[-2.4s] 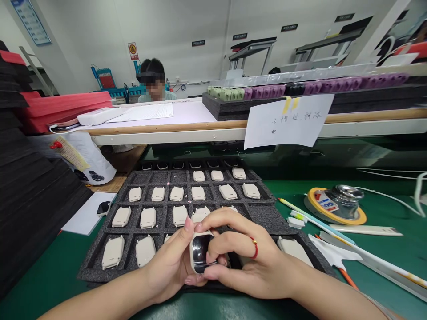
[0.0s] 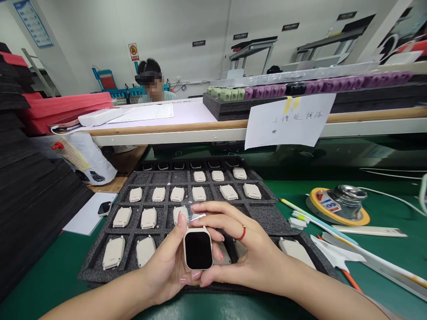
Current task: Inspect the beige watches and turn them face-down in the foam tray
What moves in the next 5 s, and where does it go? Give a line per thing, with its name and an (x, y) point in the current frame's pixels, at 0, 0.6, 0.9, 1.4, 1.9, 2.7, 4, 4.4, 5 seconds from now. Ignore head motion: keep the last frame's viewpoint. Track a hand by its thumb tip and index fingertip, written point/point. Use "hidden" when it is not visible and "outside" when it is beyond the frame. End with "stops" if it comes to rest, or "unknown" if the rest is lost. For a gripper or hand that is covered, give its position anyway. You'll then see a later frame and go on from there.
beige smartwatch: (198, 250) (198, 250) (199, 251) (200, 251) (200, 249) (213, 266) (199, 253) (198, 250) (198, 247)
clear screen film: (196, 216) (194, 214) (212, 218) (202, 248) (200, 248) hidden hidden hidden hidden
left hand: (184, 211)/(215, 239) (184, 211)/(214, 239) (186, 211)/(213, 241) (189, 212)/(211, 239) (187, 211)/(212, 237) (193, 225)/(208, 245) (192, 212)/(229, 263) (194, 212)/(220, 265) (196, 211)/(219, 261)
right hand: (202, 289)/(193, 226) (200, 283)/(192, 221) (221, 232)/(218, 220) (223, 262)/(209, 261) (232, 287)/(203, 279) (202, 306)/(200, 239) (196, 282)/(194, 230) (195, 276)/(190, 229) (196, 274)/(189, 228)

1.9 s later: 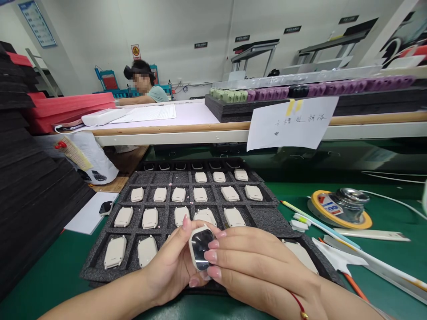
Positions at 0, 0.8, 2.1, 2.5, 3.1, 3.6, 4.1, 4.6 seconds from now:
beige smartwatch: (202, 249) (216, 267) (202, 254) (201, 250) (200, 248) (202, 250) (203, 247) (204, 224)
left hand: (190, 212)/(214, 238) (196, 225)/(210, 246) (194, 213)/(231, 264) (196, 212)/(222, 265) (198, 211)/(221, 261) (196, 212)/(222, 264) (195, 210)/(218, 248) (259, 290)/(227, 292)
right hand: (235, 287)/(206, 280) (205, 306)/(203, 239) (198, 282)/(197, 230) (197, 276)/(193, 229) (198, 275)/(191, 228) (198, 275)/(195, 229) (203, 262)/(198, 227) (205, 235)/(199, 211)

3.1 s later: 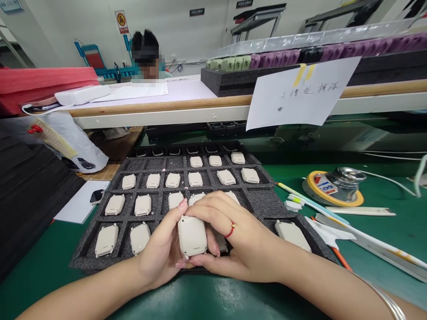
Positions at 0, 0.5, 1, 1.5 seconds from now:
beige smartwatch: (192, 236) (194, 238) (195, 235) (197, 210)
left hand: (190, 197)/(214, 248) (188, 198)/(215, 251) (186, 197)/(211, 234) (255, 279)/(220, 277)
right hand: (190, 262)/(182, 216) (190, 263)/(185, 217) (195, 250)/(188, 215) (198, 221)/(192, 197)

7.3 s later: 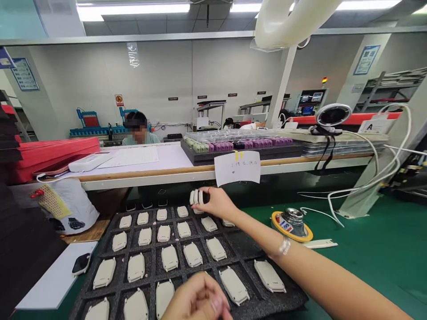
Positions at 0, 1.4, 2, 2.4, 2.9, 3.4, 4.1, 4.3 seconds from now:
stack of three beige smartwatches: (198, 197) (194, 274) (199, 285) (200, 267) (199, 272) (199, 273) (199, 281) (204, 286)
right hand: (194, 202)/(196, 194) (189, 294)/(181, 233) (190, 297)/(177, 234) (191, 297)/(189, 217) (191, 298)/(185, 224) (193, 304)/(186, 222) (225, 306)/(208, 241) (272, 239)/(261, 235)

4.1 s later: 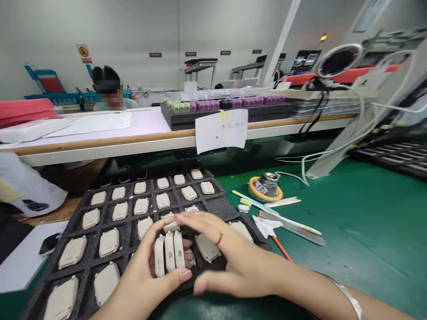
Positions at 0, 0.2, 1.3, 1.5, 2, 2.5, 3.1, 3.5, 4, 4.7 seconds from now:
stack of three beige smartwatches: (169, 252) (174, 256) (176, 261) (176, 261) (174, 263) (179, 261) stops
white cleaning cloth: (266, 227) (266, 227) (243, 189) (181, 263) (178, 248) (175, 236) (183, 266) (178, 260) (191, 259) (182, 237)
left hand: (190, 262)/(170, 219) (196, 265)/(181, 229) (194, 281)/(187, 242) (195, 282)/(187, 242) (194, 276)/(187, 245) (194, 277)/(186, 244) (195, 272)/(186, 246) (196, 274)/(187, 244) (201, 279)/(185, 246) (206, 285)/(179, 245)
right hand: (192, 274)/(178, 214) (245, 203)/(236, 200) (237, 180)/(240, 188) (188, 256)/(188, 260) (173, 258)/(178, 261) (176, 242)/(177, 246) (176, 251)/(178, 255) (177, 245)/(180, 249) (183, 257)/(183, 262) (175, 232)/(176, 240)

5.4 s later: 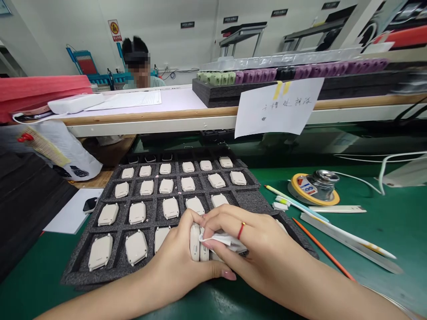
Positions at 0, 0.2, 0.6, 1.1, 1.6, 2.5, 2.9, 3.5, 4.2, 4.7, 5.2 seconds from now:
stack of three beige smartwatches: (203, 244) (202, 244) (203, 243) (209, 244) (202, 243) (207, 246) (208, 246) (208, 246) (197, 244) (199, 251) (203, 234)
white cleaning cloth: (221, 240) (221, 249) (224, 246) (244, 231) (219, 249) (233, 247) (324, 217) (331, 225) (336, 231) stops
left hand: (235, 273)/(204, 233) (228, 266)/(205, 234) (223, 260)/(205, 236) (238, 278)/(204, 231) (236, 276)/(205, 233) (236, 276)/(206, 234) (235, 273)/(206, 231) (235, 277)/(209, 230) (224, 257)/(209, 219) (218, 256)/(217, 234) (228, 277)/(192, 194)
right hand: (210, 236)/(205, 239) (211, 241)/(208, 247) (211, 240)/(210, 244) (224, 216)/(226, 222) (207, 239)/(209, 247) (216, 241)/(216, 246) (287, 200)/(300, 205) (280, 213)/(271, 197) (186, 271)/(178, 201) (209, 236)/(179, 197) (189, 259)/(195, 175)

